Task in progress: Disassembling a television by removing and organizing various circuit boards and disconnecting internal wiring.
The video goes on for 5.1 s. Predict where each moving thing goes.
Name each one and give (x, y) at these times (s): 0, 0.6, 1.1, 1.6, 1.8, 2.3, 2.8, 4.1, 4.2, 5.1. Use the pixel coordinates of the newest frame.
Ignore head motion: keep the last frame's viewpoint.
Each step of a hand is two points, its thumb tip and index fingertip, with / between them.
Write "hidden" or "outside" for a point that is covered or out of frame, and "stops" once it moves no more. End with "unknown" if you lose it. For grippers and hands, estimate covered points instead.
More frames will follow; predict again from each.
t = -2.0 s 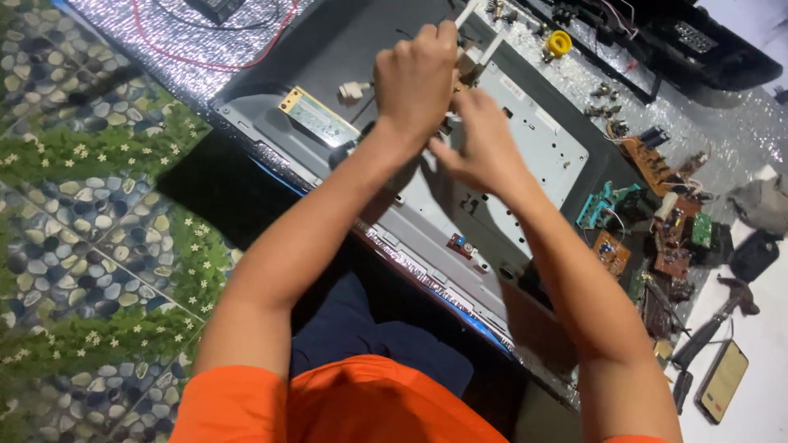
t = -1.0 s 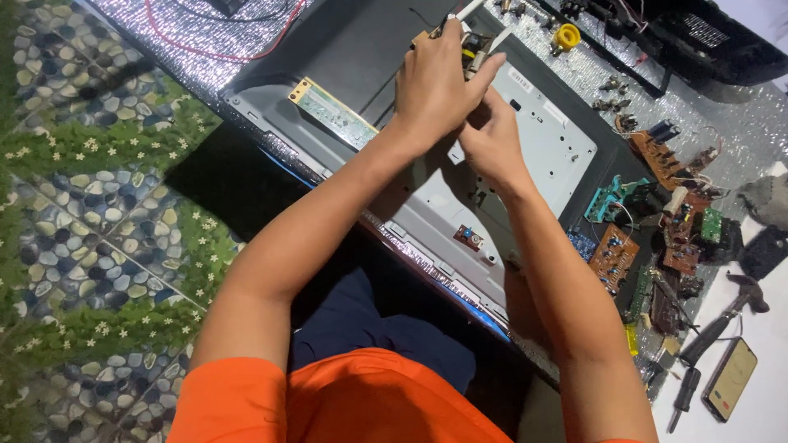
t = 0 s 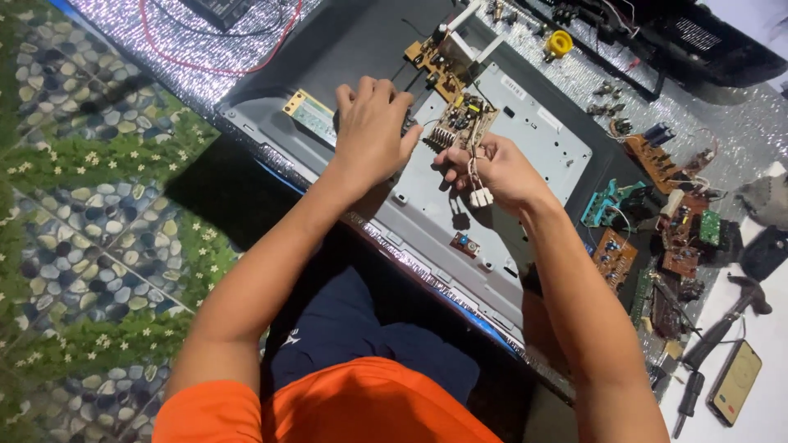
brown power board with white connector wires: (463, 123) (457, 123) (452, 127) (453, 130) (453, 132) (452, 131) (444, 126) (396, 116) (396, 116) (387, 121)
small green board with round black part: (408, 123) (403, 126) hidden hidden hidden hidden hidden hidden (336, 75) (339, 83)
left hand: (419, 124)/(407, 104) (382, 123)/(389, 104) (411, 136)/(409, 117) (427, 131)/(423, 126) (427, 138)/(429, 128) (418, 132)/(427, 123) (400, 101)/(407, 93) (356, 84)/(352, 82) (357, 83)/(351, 78) (307, 92)/(296, 63)
right hand: (451, 151)/(446, 157) (446, 178)/(487, 124) (491, 165)/(486, 118) (486, 140)/(483, 115) (483, 128)/(483, 112) (469, 138)/(479, 103) (442, 152)/(467, 93) (453, 74)/(481, 41) (453, 78)/(478, 49) (400, 135)/(399, 93)

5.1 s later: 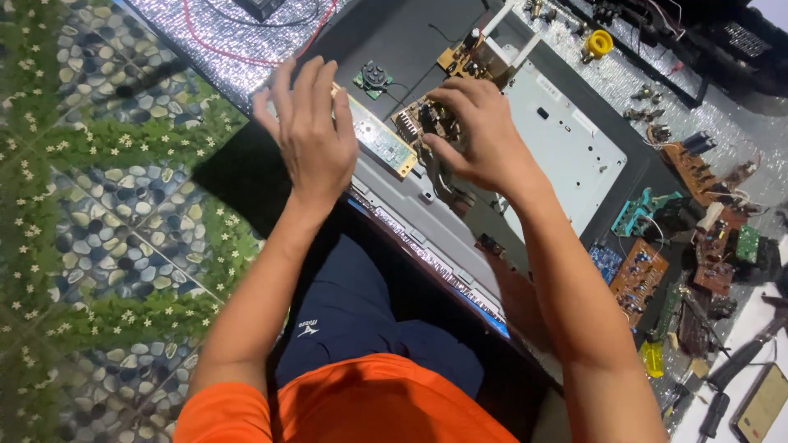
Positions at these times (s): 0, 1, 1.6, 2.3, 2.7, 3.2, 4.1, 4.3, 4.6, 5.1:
brown power board with white connector wires: (419, 123) (429, 122) (431, 119) (433, 118) (431, 118) (430, 122) (427, 128) (434, 126) (432, 125) (442, 125)
small green board with round black part: (373, 80) (373, 80) (373, 80) (373, 80) (373, 80) (366, 84) (381, 95) stops
left hand: (343, 93)/(334, 64) (375, 102)/(363, 56) (374, 106)/(379, 58) (372, 107)/(376, 59) (327, 82)/(326, 33) (202, 171)/(197, 139) (279, 319)/(278, 321) (280, 314)/(279, 313) (285, 316)/(284, 318) (288, 321)/(286, 321)
right hand: (432, 138)/(433, 96) (448, 122)/(436, 104) (451, 129)/(437, 106) (450, 123)/(437, 106) (442, 114)/(427, 77) (392, 103)/(373, 79) (442, 114)/(435, 78) (433, 150)/(450, 98) (434, 151)/(452, 95) (487, 89)/(503, 48)

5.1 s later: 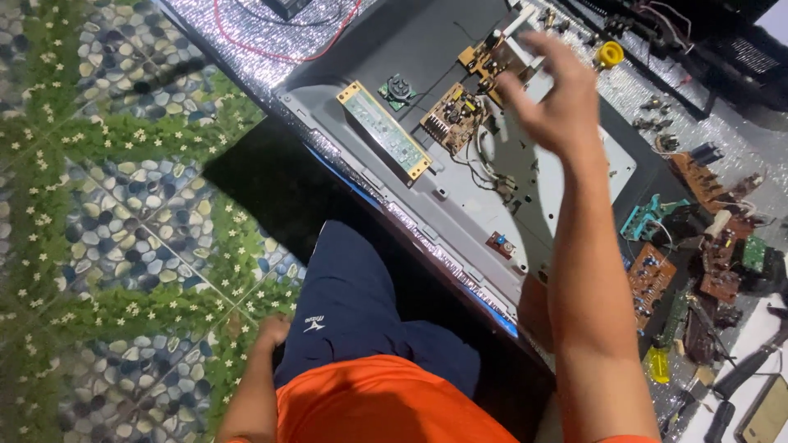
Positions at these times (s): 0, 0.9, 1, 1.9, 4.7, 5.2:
tan circuit board with metal heat sinks: (495, 59) (499, 61) (496, 62) (490, 65) (523, 44) (523, 44)
right hand: (499, 82)/(516, 41) (510, 85)/(522, 47) (509, 85)/(520, 50) (501, 89)/(520, 39) (460, 124)/(469, 85) (443, 139)/(455, 97)

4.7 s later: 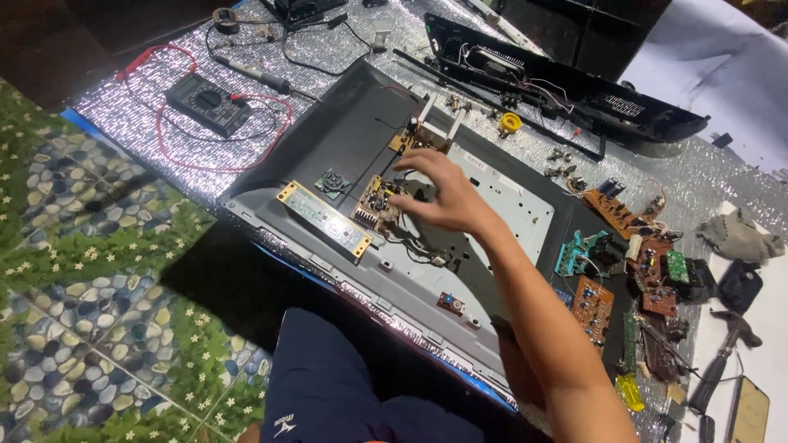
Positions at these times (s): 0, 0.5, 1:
right hand: (389, 202)/(393, 169) (379, 216)/(384, 180) (378, 216)/(394, 182)

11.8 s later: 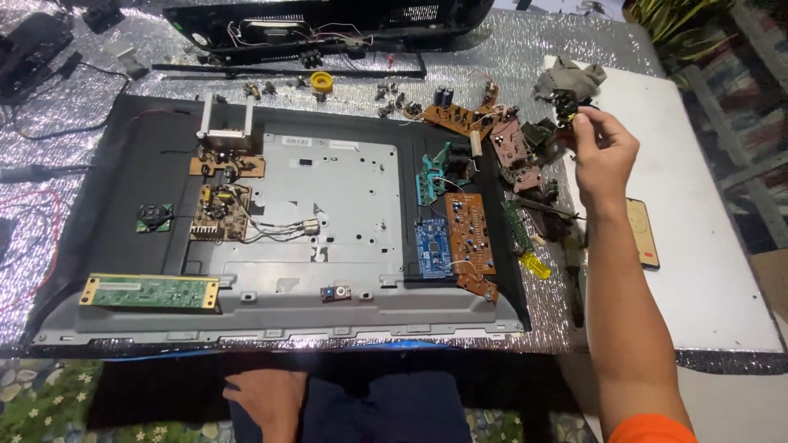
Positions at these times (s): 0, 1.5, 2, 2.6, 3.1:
small board with yellow transformer: (566, 111) (416, 174) (370, 200) (289, 241) (196, 288)
right hand: (581, 117)/(578, 110) (436, 187)/(429, 178) (389, 200)/(384, 195) (301, 227)/(294, 223) (206, 273)/(206, 267)

